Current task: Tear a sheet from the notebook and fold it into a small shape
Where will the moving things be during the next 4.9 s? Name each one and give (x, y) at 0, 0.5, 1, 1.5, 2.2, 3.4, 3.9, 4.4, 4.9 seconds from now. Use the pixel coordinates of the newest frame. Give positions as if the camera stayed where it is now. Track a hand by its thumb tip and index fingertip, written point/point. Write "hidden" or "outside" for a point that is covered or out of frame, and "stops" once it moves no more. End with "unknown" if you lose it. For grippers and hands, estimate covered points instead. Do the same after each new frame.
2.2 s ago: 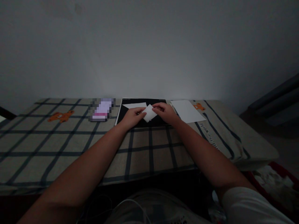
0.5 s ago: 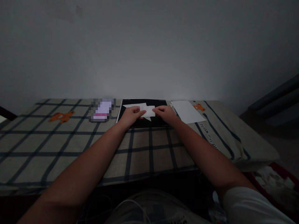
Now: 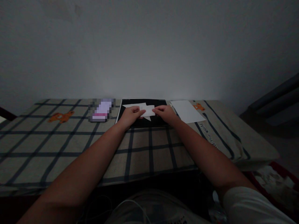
left hand: (147, 111)/(145, 113) (148, 111)/(144, 114) (146, 109)/(143, 110) (145, 108)/(143, 109) (142, 107)/(142, 109) (145, 111)/(143, 110) stops

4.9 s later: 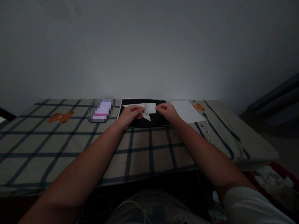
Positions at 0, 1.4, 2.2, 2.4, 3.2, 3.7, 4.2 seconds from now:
small folded white paper: (149, 108) (146, 112) (149, 112) (149, 112) (149, 113) (148, 114) (147, 115)
left hand: (146, 109)/(143, 110) (151, 116)/(145, 117) (149, 113)/(146, 113) (149, 113)/(146, 114) (148, 113)/(144, 116) (148, 112)/(145, 113) (147, 110)/(144, 114)
right hand: (156, 108)/(156, 110) (149, 115)/(150, 116) (152, 113)/(152, 113) (152, 113)/(152, 114) (152, 113)/(152, 115) stops

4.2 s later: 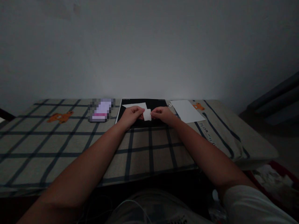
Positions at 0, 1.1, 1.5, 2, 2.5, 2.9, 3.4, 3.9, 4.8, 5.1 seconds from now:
left hand: (147, 109)/(144, 114) (149, 115)/(147, 116) (149, 114)/(148, 114) (147, 112)/(147, 108) (147, 110)/(148, 111) (149, 115)/(148, 110) (148, 112)/(147, 108) (149, 113)/(146, 113) stops
right hand: (151, 114)/(151, 116) (152, 110)/(153, 113) (152, 112)/(152, 111) (152, 113)/(152, 109) (152, 112)/(151, 111) (152, 111)/(150, 110) (149, 116)/(149, 116) (151, 113)/(151, 114) stops

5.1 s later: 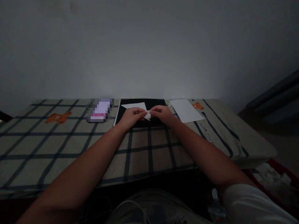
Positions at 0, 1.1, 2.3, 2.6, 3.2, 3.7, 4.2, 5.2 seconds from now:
small folded white paper: (148, 114) (148, 116) (147, 115) (147, 113) (157, 107) (170, 107) stops
larger white paper with diagonal crease: (139, 105) (139, 105) (139, 105) (139, 105) (139, 105) (139, 105) (140, 107) (144, 111)
left hand: (149, 113)/(146, 114) (148, 114)/(145, 116) (148, 113)/(146, 113) (146, 111)/(144, 112) (146, 113)/(146, 112) (146, 114)/(146, 114) (144, 115)/(144, 113) (144, 118)/(147, 114)
right hand: (150, 113)/(150, 114) (148, 115)/(148, 115) (149, 114)/(150, 115) (149, 115)/(148, 112) (159, 104)/(158, 104) (174, 106)/(172, 104) (173, 105)/(172, 103) (149, 126)/(146, 122)

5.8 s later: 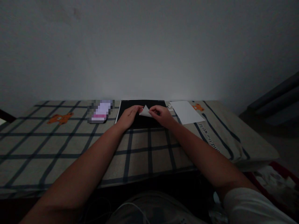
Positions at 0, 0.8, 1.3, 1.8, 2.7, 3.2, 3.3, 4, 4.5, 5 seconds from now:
larger white paper with diagonal crease: (145, 112) (143, 104) (148, 106) (141, 103) (142, 104) (143, 106) (143, 104) (147, 102) stops
left hand: (140, 108)/(144, 108) (139, 107)/(138, 104) (148, 118)/(147, 105) (135, 105)/(134, 104) (134, 106)/(135, 105) (136, 107)/(136, 107) (136, 107)/(136, 106) (138, 104)/(140, 106) (143, 108)/(142, 105) (141, 108)/(141, 107)
right hand: (149, 113)/(149, 114) (152, 109)/(152, 111) (152, 108)/(155, 111) (153, 108)/(157, 112) (159, 107)/(155, 101) (156, 110)/(154, 107) (156, 109)/(155, 108) (157, 103)/(162, 107) (157, 105)/(160, 108) (158, 103)/(160, 100)

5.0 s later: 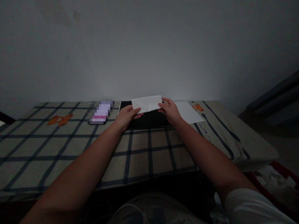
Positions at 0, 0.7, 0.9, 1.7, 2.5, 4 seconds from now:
larger white paper with diagonal crease: (147, 104) (149, 120) (149, 121) (149, 121) (148, 118) (146, 113)
left hand: (141, 109)/(141, 108) (145, 112)/(147, 113) (149, 117)/(146, 118) (149, 117)/(145, 118) (147, 115)/(143, 117) (143, 110)/(141, 112)
right hand: (158, 104)/(160, 101) (154, 112)/(156, 112) (152, 113)/(154, 112) (152, 110)/(153, 109) (153, 108)/(155, 110) (149, 114)/(151, 115)

